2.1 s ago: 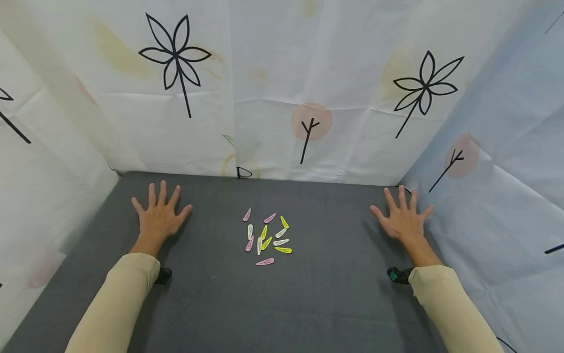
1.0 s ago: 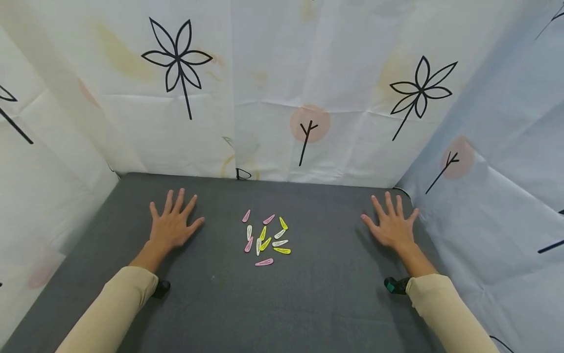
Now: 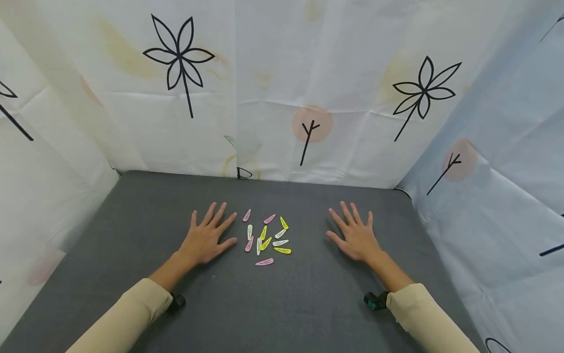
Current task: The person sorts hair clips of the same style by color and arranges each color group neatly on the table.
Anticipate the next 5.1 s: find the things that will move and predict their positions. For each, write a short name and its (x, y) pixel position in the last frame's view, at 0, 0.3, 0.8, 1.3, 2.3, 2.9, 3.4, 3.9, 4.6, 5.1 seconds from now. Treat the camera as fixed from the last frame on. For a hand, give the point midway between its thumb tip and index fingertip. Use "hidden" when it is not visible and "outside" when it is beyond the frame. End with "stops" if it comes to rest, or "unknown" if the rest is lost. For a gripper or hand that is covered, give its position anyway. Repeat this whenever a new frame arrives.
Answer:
white hair clip: (249, 231) (249, 231) (249, 231) (249, 231) (251, 232) (250, 232) (250, 232) (249, 232) (244, 231) (236, 232)
white hair clip: (280, 242) (280, 242) (280, 242) (280, 242) (281, 243) (279, 242) (280, 242) (285, 243) (291, 246) (292, 247)
right hand: (329, 222) (318, 226) (302, 233) (289, 241) (285, 250) (277, 245) (275, 243) (281, 246) (289, 248) (289, 250)

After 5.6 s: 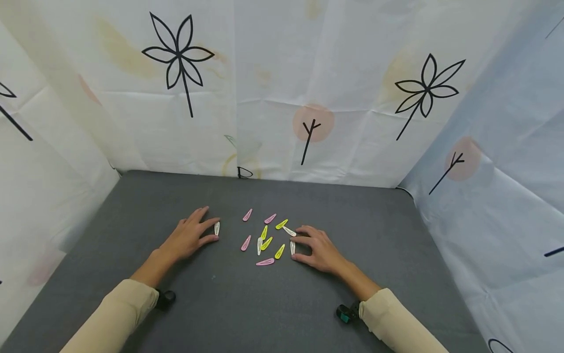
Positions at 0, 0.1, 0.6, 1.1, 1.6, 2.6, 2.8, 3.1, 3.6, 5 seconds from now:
white hair clip: (217, 228) (212, 228) (205, 231) stops
white hair clip: (259, 246) (259, 246) (259, 246) (259, 246) (259, 246) (258, 245) (255, 243) (236, 233) (215, 232) hidden
left hand: (215, 230) (211, 230) (204, 232) (206, 230) (244, 242) (258, 248) (253, 245) (234, 236) (213, 234) (253, 231)

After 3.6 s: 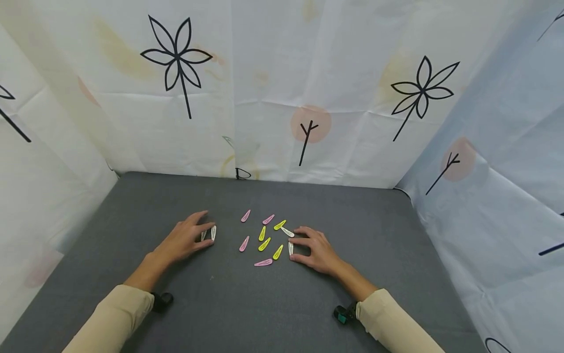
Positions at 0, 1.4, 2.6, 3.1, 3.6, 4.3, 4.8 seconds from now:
white hair clip: (287, 232) (287, 232) (287, 234) (282, 234) (281, 234) (273, 230) (228, 231)
left hand: (211, 235) (251, 231) (279, 237) (275, 242) (281, 235) (273, 232) (228, 234)

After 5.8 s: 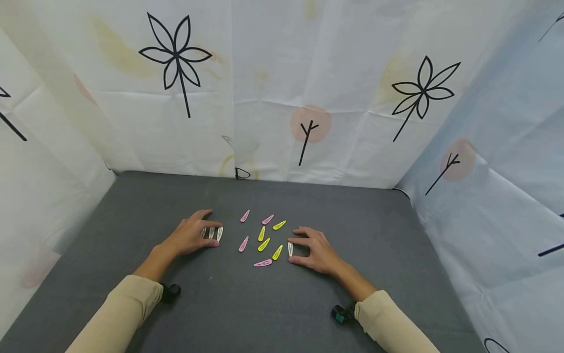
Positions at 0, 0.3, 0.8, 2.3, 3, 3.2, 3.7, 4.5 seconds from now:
white hair clip: (290, 249) (283, 241) (243, 233) (229, 233) stops
yellow hair clip: (279, 226) (279, 226) (279, 226) hidden (279, 225) (279, 224) (279, 224) (292, 227)
right hand: (287, 251) (278, 243) (239, 236) (253, 228) (282, 231) (281, 234) (276, 225) (289, 229)

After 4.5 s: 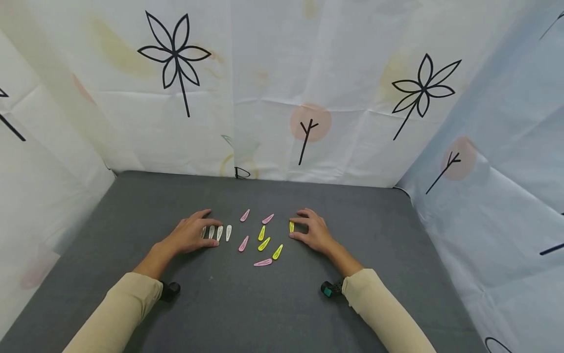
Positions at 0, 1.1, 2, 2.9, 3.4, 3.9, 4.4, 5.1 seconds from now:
yellow hair clip: (262, 232) (262, 232) (262, 235) (264, 233) (267, 233) (242, 237) (199, 250) (197, 252)
left hand: (217, 236) (255, 236) (258, 233) (265, 236) (267, 236) (241, 241) (198, 253) (195, 256)

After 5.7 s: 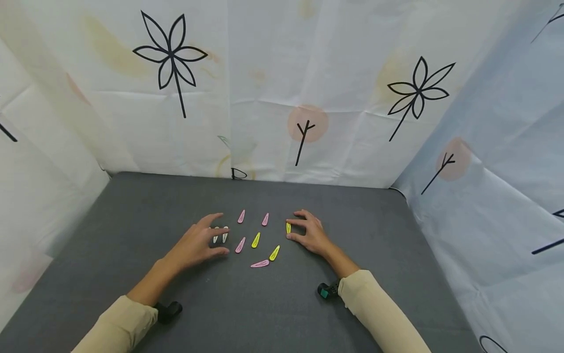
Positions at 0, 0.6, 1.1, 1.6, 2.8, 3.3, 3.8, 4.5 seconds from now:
yellow hair clip: (256, 240) (256, 240) (258, 240) (258, 238) (223, 245) (205, 255) (205, 254) hidden
left hand: (225, 244) (254, 244) (254, 240) (259, 241) (226, 249) (206, 259) (205, 259) (241, 250)

